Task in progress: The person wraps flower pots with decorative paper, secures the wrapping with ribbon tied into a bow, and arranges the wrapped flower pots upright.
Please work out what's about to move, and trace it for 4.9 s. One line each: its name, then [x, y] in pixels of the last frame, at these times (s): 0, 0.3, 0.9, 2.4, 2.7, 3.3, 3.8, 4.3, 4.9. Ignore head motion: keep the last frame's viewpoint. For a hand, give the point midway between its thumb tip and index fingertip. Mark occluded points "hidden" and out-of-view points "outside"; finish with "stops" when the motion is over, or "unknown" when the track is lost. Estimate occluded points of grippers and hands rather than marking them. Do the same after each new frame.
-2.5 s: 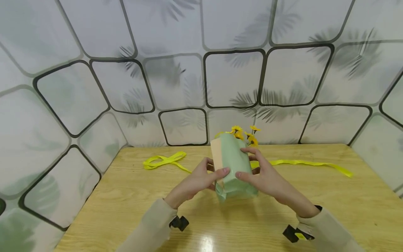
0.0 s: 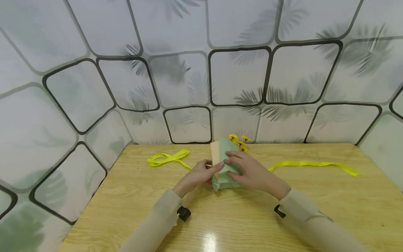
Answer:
long yellow ribbon: [272, 169] [272, 169] [272, 169] [207, 173] stops
left hand: [217, 162] [216, 162] [175, 152] [192, 146] [208, 145] [201, 143] [221, 146] [218, 174] [222, 178]

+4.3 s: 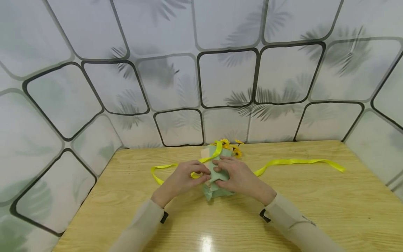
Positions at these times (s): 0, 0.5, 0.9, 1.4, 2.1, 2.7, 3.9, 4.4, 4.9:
long yellow ribbon: [196, 176] [196, 176] [203, 178] [211, 159] [215, 159] [237, 161] [228, 161] stops
left hand: [209, 176] [214, 180] [216, 179] [217, 178] stops
right hand: [214, 177] [216, 165] [214, 153] [218, 157] [224, 159] [249, 159] [304, 164] [250, 173] [252, 176]

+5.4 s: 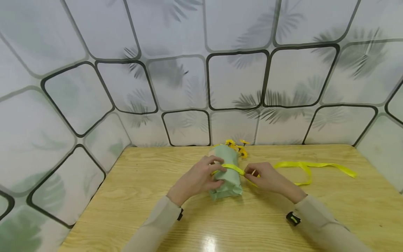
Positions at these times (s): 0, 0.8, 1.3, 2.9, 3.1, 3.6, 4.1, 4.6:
right hand: [245, 175] [278, 170] [291, 165] [338, 143] [318, 127] [267, 145] [243, 150] [226, 152]

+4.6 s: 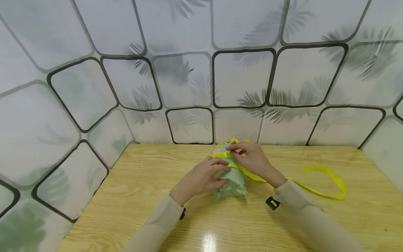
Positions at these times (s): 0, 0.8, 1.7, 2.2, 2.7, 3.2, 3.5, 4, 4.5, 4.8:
long yellow ribbon: [234, 165] [231, 165] [230, 166] [229, 166] [226, 166] stops
left hand: [229, 176] [229, 177] [229, 177] [225, 179] [220, 161] [218, 162] [212, 161] [200, 166] [188, 170] [186, 171]
right hand: [230, 151] [237, 169] [231, 176] stops

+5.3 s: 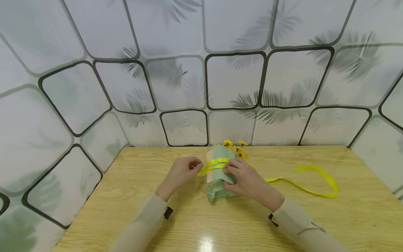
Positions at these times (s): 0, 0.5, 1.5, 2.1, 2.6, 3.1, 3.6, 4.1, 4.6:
left hand: [202, 166] [210, 165] [195, 166] [184, 166] [179, 166] [205, 164] [205, 166] [202, 170] [202, 172]

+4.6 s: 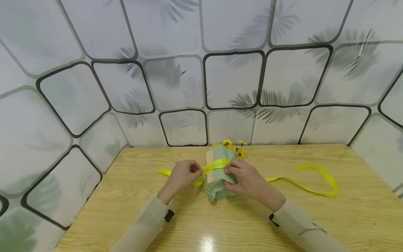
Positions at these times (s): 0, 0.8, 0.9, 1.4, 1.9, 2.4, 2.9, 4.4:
left hand: [202, 172] [207, 160] [213, 162] [216, 169] [218, 167] [217, 162] stops
right hand: [224, 179] [223, 179] [223, 179] [227, 169] [225, 160] [223, 158] [225, 156] [227, 163]

